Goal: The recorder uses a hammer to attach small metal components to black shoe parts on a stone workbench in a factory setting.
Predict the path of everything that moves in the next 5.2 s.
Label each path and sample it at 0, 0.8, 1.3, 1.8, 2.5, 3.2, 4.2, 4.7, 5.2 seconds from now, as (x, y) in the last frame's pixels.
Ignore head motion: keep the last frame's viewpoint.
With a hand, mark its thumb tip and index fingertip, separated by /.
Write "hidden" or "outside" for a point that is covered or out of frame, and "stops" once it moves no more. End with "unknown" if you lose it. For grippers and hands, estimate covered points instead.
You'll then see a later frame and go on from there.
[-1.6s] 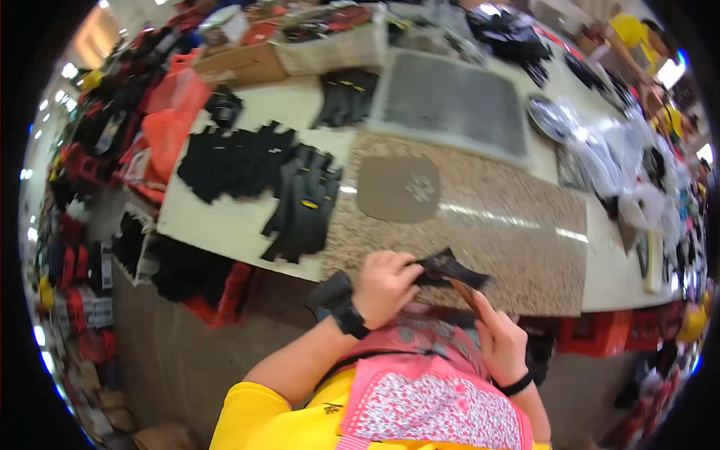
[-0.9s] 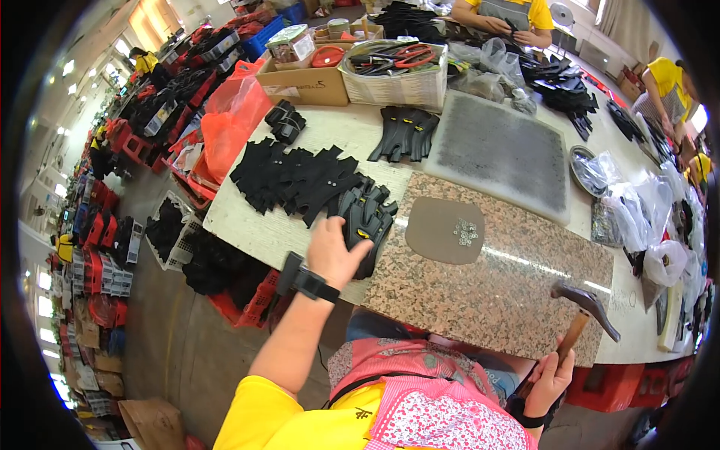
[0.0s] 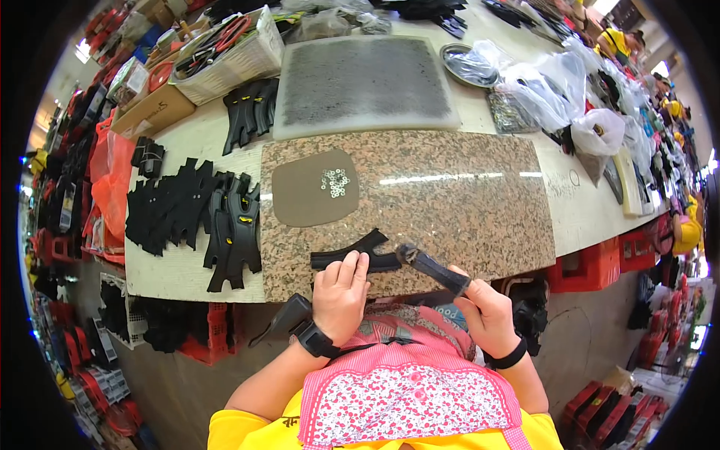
hammer with wooden handle: (450, 281) (428, 276) (431, 276) (428, 277) (428, 276) (423, 272) (421, 271) stops
left hand: (365, 287)/(366, 256) (319, 176)/(318, 171) (324, 175)/(325, 175) (347, 264)/(346, 262) (354, 278)/(363, 262) (355, 274)/(357, 256) (324, 176)/(325, 174) (327, 171)/(325, 174) (355, 256)/(356, 252)
right hand: (457, 302)/(456, 271) (441, 300)/(435, 270) (446, 300)/(443, 280) (439, 303)/(433, 268) (440, 303)/(433, 269) (435, 301)/(421, 264) stops

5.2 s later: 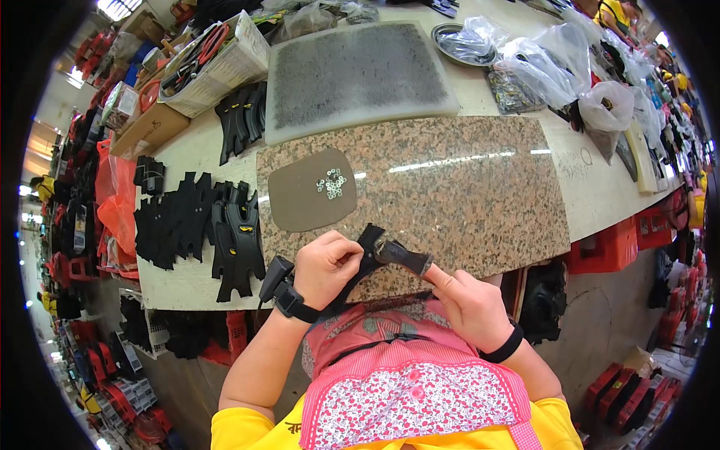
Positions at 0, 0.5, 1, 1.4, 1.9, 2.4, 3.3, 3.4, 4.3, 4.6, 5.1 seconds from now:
hammer with wooden handle: (419, 267) (420, 267) (423, 268) (419, 270) (425, 245) (466, 208) (479, 210) (481, 209) (474, 212) (477, 219) (458, 211)
black shoe part: (358, 261) (357, 262) (356, 259) (357, 259) (348, 264) (198, 201) (186, 202) stops
black shoe part: (233, 258) (233, 258) (233, 258) (233, 258) (233, 258) (233, 258) (243, 235) (243, 234) (238, 259) (313, 267) (355, 266)
left hand: (357, 255)/(357, 251) (356, 257)/(359, 252) (359, 281)/(360, 253) (361, 279)/(355, 264) (351, 280)/(342, 263) (216, 219)/(185, 197) (259, 248)/(217, 231) (262, 247)/(230, 233) (236, 264)/(239, 256) (313, 279)/(313, 263) (353, 283)/(365, 260)
right hand: (440, 294)/(423, 262) (439, 294)/(424, 263) (441, 297)/(424, 264) (439, 299)/(418, 266) (447, 271)/(434, 242) (472, 240)/(477, 204) (479, 239)/(491, 205) (480, 238)/(493, 205) (473, 244)/(486, 207) (474, 250)/(486, 213) (461, 245)/(470, 210)

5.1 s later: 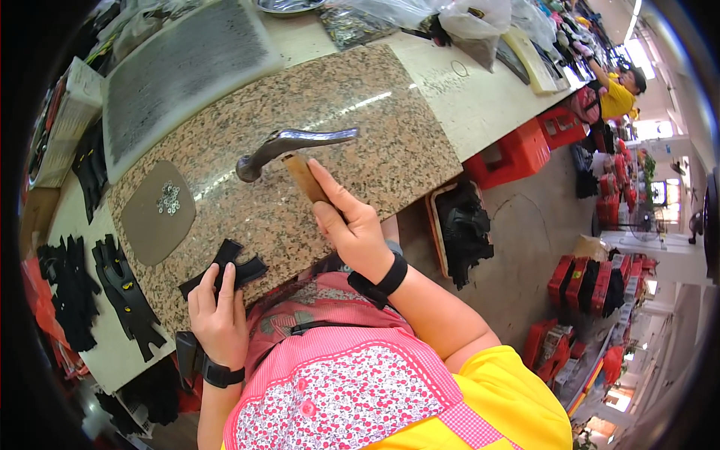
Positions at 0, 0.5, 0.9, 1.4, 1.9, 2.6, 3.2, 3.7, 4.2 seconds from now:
hammer with wooden handle: (302, 174) (300, 175) (314, 187) (293, 269) stops
left hand: (231, 293)/(227, 266) (228, 289)/(228, 265) (236, 287)/(229, 273) (239, 291)/(231, 272) (168, 220)/(161, 208) (178, 208)/(178, 209) (174, 207)/(173, 207) (230, 273)/(228, 270) (239, 289)/(237, 268)
right hand: (318, 210)/(315, 167) (315, 211)/(312, 168) (334, 225)/(324, 184) (323, 286)/(290, 261) (325, 287)/(294, 260) (328, 286)/(300, 258) (323, 285)/(294, 257) stops

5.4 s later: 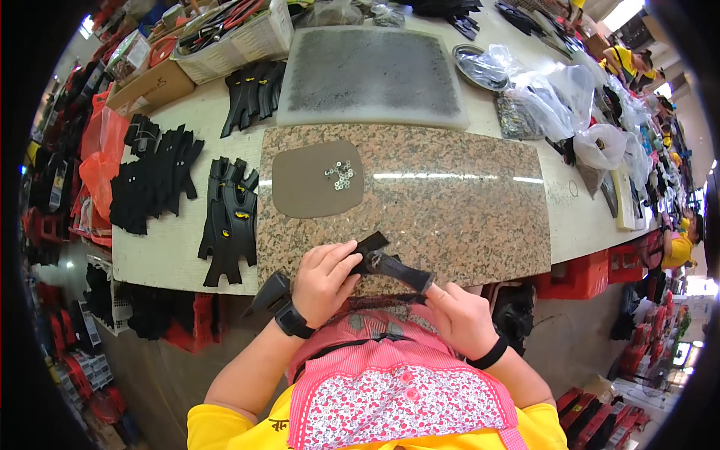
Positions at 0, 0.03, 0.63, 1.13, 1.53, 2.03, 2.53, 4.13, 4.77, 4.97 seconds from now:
hammer with wooden handle: (416, 281) (419, 282) (597, 257) (591, 270) (579, 285) (556, 328) (549, 327) (564, 294) (559, 304) (547, 297)
left hand: (353, 277)/(359, 257) (353, 278)/(360, 257) (339, 269)/(350, 249) (341, 269)/(352, 249) (339, 272)/(354, 251) (397, 403)/(414, 397) (420, 372)/(425, 364) (435, 379)/(443, 378) (422, 383)/(429, 379) (427, 374)/(427, 370)
right hand: (435, 308)/(424, 279) (434, 308)/(423, 277) (603, 268)/(603, 241) (603, 277)/(602, 253) (584, 293)/(581, 271) (555, 338)/(557, 317) (550, 335)/(553, 311) (574, 298)/(580, 282) (563, 306)/(557, 303) (553, 301)/(551, 291)

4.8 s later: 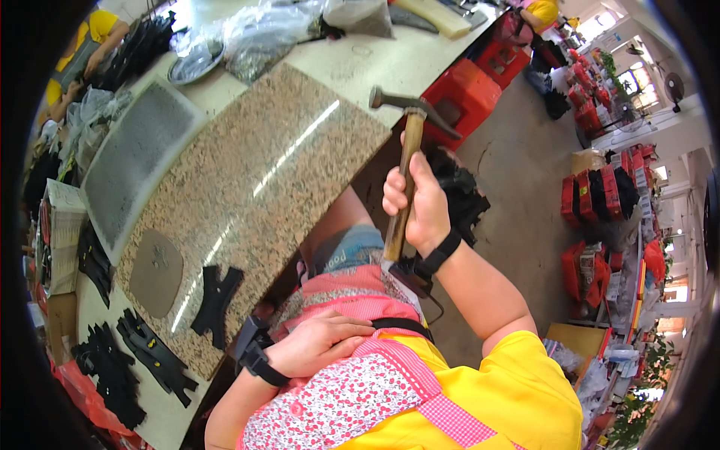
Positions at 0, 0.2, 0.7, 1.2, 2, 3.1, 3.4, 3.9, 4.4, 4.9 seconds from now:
hammer with wooden handle: (409, 154) (393, 161) (327, 161) (297, 171) stops
left hand: (361, 341)/(370, 330) (374, 322)/(373, 318) (281, 235)/(277, 217) (325, 257)/(322, 247) (357, 312)/(361, 306) (359, 320)/(356, 312) (359, 312)/(356, 304) (363, 314)/(362, 304) (330, 302)/(337, 294) (307, 317)/(310, 307)
right hand: (415, 152)/(406, 156) (401, 158)/(390, 154) (330, 163)/(323, 159) (292, 180)/(289, 174) (297, 185)/(302, 152) (379, 304)/(376, 301) (378, 315)/(376, 309) (373, 319)/(366, 310) (359, 298)/(356, 297) (343, 281)/(344, 284)

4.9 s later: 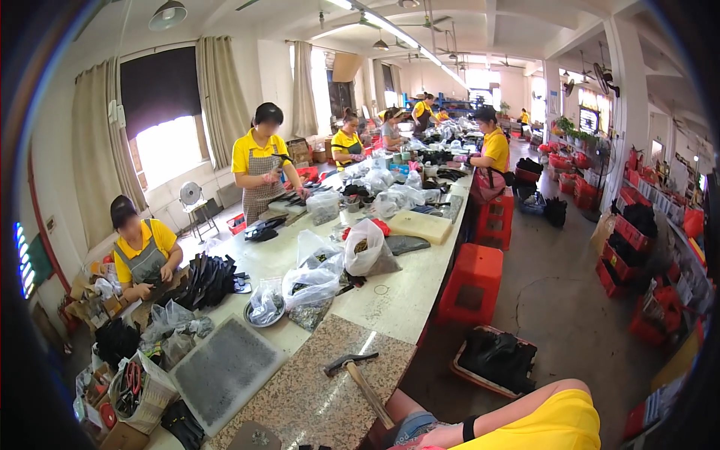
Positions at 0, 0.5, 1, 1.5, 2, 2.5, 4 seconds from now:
right hand: outside (413, 447)/outside outside (401, 430)/(397, 433) (442, 307)/(410, 316) (454, 309)/(422, 315) (450, 335)/(423, 346)

